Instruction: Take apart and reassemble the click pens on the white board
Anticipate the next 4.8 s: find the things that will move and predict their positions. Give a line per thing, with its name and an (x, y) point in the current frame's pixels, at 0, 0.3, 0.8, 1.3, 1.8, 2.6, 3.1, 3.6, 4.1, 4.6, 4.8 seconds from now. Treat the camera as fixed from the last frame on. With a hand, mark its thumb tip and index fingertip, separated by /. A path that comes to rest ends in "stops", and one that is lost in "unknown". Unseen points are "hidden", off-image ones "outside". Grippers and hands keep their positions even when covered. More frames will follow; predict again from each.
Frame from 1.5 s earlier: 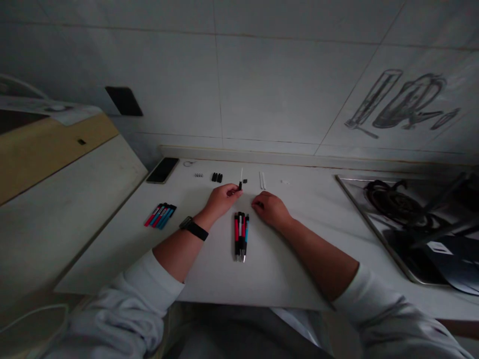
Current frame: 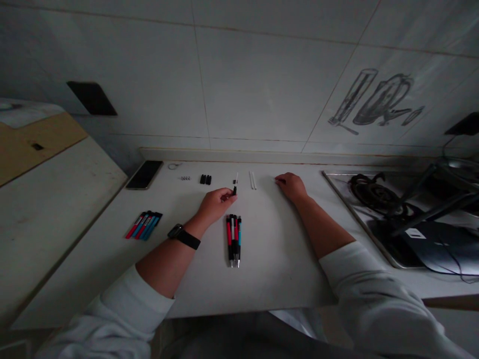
black pen grip section: (235, 190) (235, 191) (239, 195) (233, 195) (228, 195) (229, 197) (220, 188) (216, 189) hidden hidden hidden
white ink refill: (237, 179) (237, 180) (248, 186) (252, 180) (274, 156) (256, 182) hidden hidden hidden hidden hidden
small pen spring: hidden hidden hidden hidden hidden hidden (227, 184) (233, 176) (234, 183) stops
left hand: (236, 197)/(235, 197) (236, 198)/(236, 198) (239, 202)/(239, 200) (238, 198)/(239, 195) (237, 197)/(236, 198) (238, 197)/(236, 200) (227, 187)/(227, 190) (224, 185)/(224, 188) stops
right hand: (278, 181)/(275, 179) (275, 181)/(271, 179) (246, 188)/(244, 187) (250, 182)/(247, 184) (274, 154)/(270, 158) (256, 175)/(256, 174) (226, 185)/(228, 187) (235, 172)/(235, 174) (232, 179)/(232, 178) stops

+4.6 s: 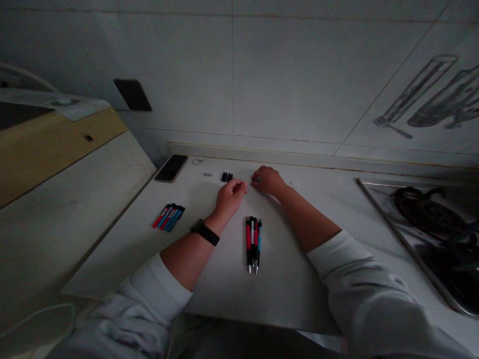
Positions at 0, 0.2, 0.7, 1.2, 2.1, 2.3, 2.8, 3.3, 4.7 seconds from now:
black pen grip section: hidden hidden (240, 189) (257, 194) (259, 194) (259, 195) (260, 193) (254, 199) (256, 197)
silver pen tip: hidden hidden hidden (250, 193) (251, 194) (251, 195) (245, 189) (197, 174) hidden
left hand: (246, 185)/(245, 188) (246, 185)/(245, 189) (250, 191)/(244, 188) (254, 196)/(254, 195) (252, 190)/(246, 201) (253, 190)/(246, 202) (245, 184)/(242, 197) (195, 177)/(196, 178) (240, 200)/(233, 202)
right hand: (253, 184)/(253, 181) (254, 182)/(254, 178) (245, 192)/(248, 192) (260, 194)/(263, 196) (259, 198)/(260, 194) (259, 197)/(258, 198) (263, 197)/(261, 192) (257, 202)/(254, 198) (258, 198)/(256, 196)

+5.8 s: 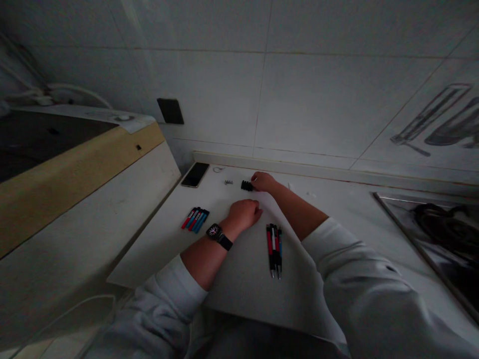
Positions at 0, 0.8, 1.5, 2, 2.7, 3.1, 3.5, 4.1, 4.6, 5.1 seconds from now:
blue click pen barrel: hidden (280, 244) (286, 234) (286, 219) (274, 206) stops
black pen grip with silver tip: hidden (280, 264) (287, 259) (287, 237) (289, 209) (287, 210) (288, 211) stops
left hand: (262, 211)/(256, 213) (259, 210)/(252, 213) (265, 213)/(260, 215) (272, 217)/(276, 212) (267, 207)/(268, 204) (267, 208)/(269, 206) (266, 209)/(267, 210) (269, 210)/(273, 208) (269, 210)/(268, 209) (268, 209)/(267, 211)
right hand: (254, 184)/(253, 184) (286, 240)/(277, 239) (286, 236)/(284, 225) (292, 228)/(286, 219) (291, 211)/(287, 215) (290, 210)/(289, 220) (291, 212)/(290, 220) (291, 214)/(286, 220) (292, 214)/(285, 212) (292, 213)/(287, 211)

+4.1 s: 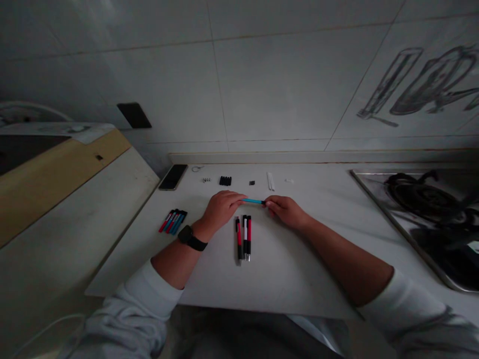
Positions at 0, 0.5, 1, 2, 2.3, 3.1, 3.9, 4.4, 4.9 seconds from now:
black pen grip with silver tip: (264, 202) (265, 201) (265, 200) (263, 199) (263, 199) (263, 198) (278, 192) (268, 200) (270, 200)
white ink refill: hidden hidden hidden hidden hidden hidden (266, 194) (256, 203) (254, 200)
right hand: (267, 203)/(264, 209) (266, 203)/(262, 201) (267, 202)/(264, 201) (267, 203)/(267, 201) (267, 203)/(267, 198) (269, 201)/(268, 201) (283, 191)/(283, 193) (272, 199)/(272, 200) (274, 198)/(275, 199)

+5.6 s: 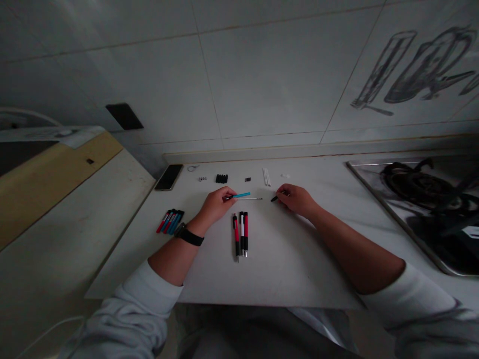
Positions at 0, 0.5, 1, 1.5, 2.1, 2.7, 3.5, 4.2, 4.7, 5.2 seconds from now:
blue click pen barrel: (240, 195) (242, 200) (238, 197) (237, 193) (233, 186) (186, 213) (186, 218) (176, 217) (177, 219) (177, 221)
left hand: (236, 200)/(236, 197) (236, 203)/(238, 201) (234, 197)/(236, 196) (232, 194)/(236, 193) (226, 185)/(226, 180) (193, 204)/(194, 200) (190, 221)/(190, 214) (178, 219)/(178, 214) (216, 202)/(216, 197) (241, 197)/(240, 196)

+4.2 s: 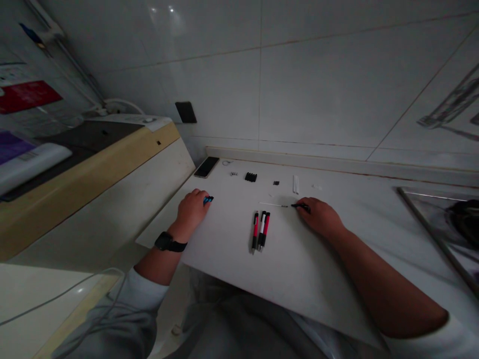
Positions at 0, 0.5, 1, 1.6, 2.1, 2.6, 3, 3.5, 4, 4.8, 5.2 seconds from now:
white ink refill: (274, 204) (274, 204) (274, 204) (277, 205) (277, 203) (274, 204) (274, 200) (274, 201) (271, 193) (302, 185) (300, 187)
small pen spring: (284, 206) (284, 206) (284, 206) (285, 207) (295, 194) (285, 177) (281, 181) stops
left hand: (208, 202)/(209, 199) (243, 196)/(243, 192) (266, 197)/(265, 196) (268, 203)/(267, 204) (262, 200)/(262, 202) (263, 201)/(261, 203) (263, 199)/(263, 201) (263, 199)/(263, 201) (266, 192)/(267, 194) (270, 197)/(273, 193) (271, 197)/(271, 197)
right hand: (300, 208)/(298, 206) (299, 209)/(298, 207) (298, 212)/(297, 210) (289, 206)/(286, 207) (299, 196)/(297, 196) (290, 180)/(286, 179) (284, 185)/(282, 182) (285, 183)/(281, 181) (276, 194)/(272, 195) (307, 185)/(305, 182) (302, 185)/(301, 184)

